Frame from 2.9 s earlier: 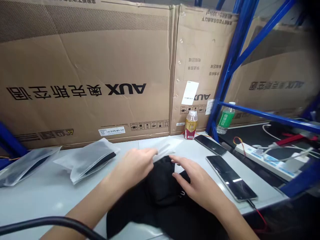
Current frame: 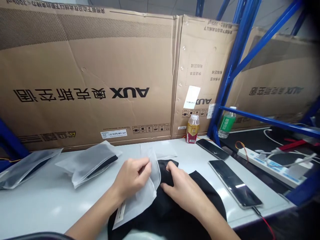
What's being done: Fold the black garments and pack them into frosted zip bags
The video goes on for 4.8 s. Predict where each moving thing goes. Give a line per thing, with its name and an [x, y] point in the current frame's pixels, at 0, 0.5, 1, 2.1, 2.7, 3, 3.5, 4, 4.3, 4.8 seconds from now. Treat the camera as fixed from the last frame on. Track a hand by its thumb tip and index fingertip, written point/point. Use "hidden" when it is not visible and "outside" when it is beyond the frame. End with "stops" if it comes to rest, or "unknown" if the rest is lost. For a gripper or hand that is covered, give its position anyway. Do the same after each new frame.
black garment: [168, 183] [183, 196] [191, 194] [181, 207] [166, 213] [150, 219] [157, 201] [170, 193] [173, 203] [174, 200]
frosted zip bag: [140, 193] [153, 206] [154, 210] [154, 205] [142, 211] [143, 211] [156, 197] [171, 189] [168, 183] [168, 182]
left hand: [150, 165]/[139, 174] [164, 181]/[159, 191] [166, 185]/[163, 195] [171, 200]/[164, 201] [165, 181]/[170, 167] [164, 179]/[171, 168] [164, 178]/[171, 178] [179, 225]/[183, 181] [165, 210]/[183, 180] [155, 204]/[183, 180]
right hand: [168, 183]/[170, 178] [175, 186]/[175, 175] [187, 171]/[179, 165] [172, 191]/[162, 186] [171, 219]/[147, 220] [153, 216]/[138, 205] [166, 190]/[158, 177] [163, 203]/[154, 182] [187, 202]/[177, 191] [185, 208]/[177, 174]

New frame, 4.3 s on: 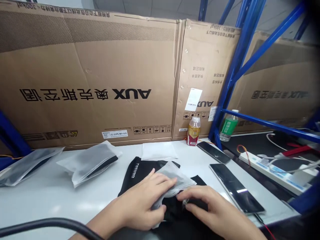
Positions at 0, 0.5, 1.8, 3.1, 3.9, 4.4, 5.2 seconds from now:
black garment: [171, 205] [172, 203] [175, 187] [170, 179] [172, 208] [182, 197] hidden
frosted zip bag: [167, 185] [167, 184] [173, 185] [170, 177] [172, 204] [181, 196] [98, 150]
left hand: [163, 213]/[182, 183] [154, 206]/[182, 182] [170, 197]/[177, 197] [148, 173]/[155, 181] [179, 229]/[179, 183] [169, 207]/[181, 199] [113, 147]/[111, 147]
right hand: [186, 206]/[175, 193] [184, 211]/[176, 177] [185, 189]/[178, 179] [191, 181]/[186, 182] [177, 195]/[172, 177] [198, 182]/[191, 171] [197, 182]/[195, 174]

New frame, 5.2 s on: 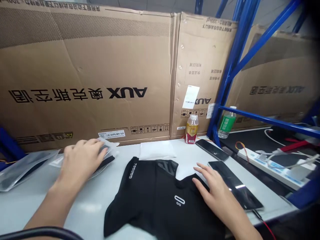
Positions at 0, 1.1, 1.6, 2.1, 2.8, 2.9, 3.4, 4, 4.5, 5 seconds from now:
frosted zip bag: [93, 152] [88, 157] stops
black garment: [160, 203] [157, 197] [161, 205] [164, 202] [157, 184] [160, 183] [157, 194] [156, 187] [160, 193] [172, 214]
left hand: [108, 148]/[106, 148] [131, 167]/[132, 169] unknown
right hand: [195, 181]/[194, 173] [172, 165]/[167, 164] [201, 237]/[187, 215] [192, 189]/[189, 188] [172, 190]/[166, 172] [174, 191]/[166, 174] [184, 177]/[187, 180] [155, 187]/[148, 187] [162, 197]/[158, 177] [176, 230]/[162, 208]

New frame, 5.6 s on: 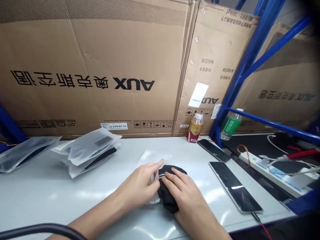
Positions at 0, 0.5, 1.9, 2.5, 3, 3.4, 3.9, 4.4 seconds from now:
black garment: [170, 187] [164, 184] [154, 182] [157, 176] [156, 171] [163, 169] [156, 171] [167, 177]
frosted zip bag: [150, 172] [143, 186] [144, 167] [151, 166] [159, 168] [165, 170] [164, 170] [167, 176]
left hand: [158, 180]/[167, 164] [153, 169]/[156, 157] [157, 193]/[158, 160] [150, 171]/[155, 173] [156, 162]/[152, 168] [166, 176]/[169, 172] [172, 187]/[174, 187] [163, 176]/[163, 178]
right hand: [181, 205]/[161, 178] [161, 191]/[144, 179] [158, 189]/[151, 165] [173, 173]/[166, 173] [175, 174]/[170, 177] [182, 180]/[178, 181] [181, 187]/[179, 196] [191, 184]/[188, 194]

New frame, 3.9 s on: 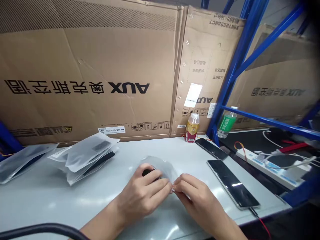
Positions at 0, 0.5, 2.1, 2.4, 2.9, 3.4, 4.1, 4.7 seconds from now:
black garment: [153, 173] [164, 178] [163, 179] [169, 176] [167, 205] [174, 199] [97, 129] [97, 150]
frosted zip bag: [160, 172] [164, 177] [163, 177] [168, 175] [166, 205] [173, 197] [99, 129] [96, 150]
left hand: [169, 188]/[171, 188] [160, 177]/[159, 180] [156, 175]/[161, 177] [146, 171]/[146, 174] [169, 183]/[171, 170] [185, 216]/[176, 175] [109, 138]/[96, 125] [164, 198]/[162, 174]
right hand: [178, 188]/[177, 196] [187, 185]/[184, 194] unknown

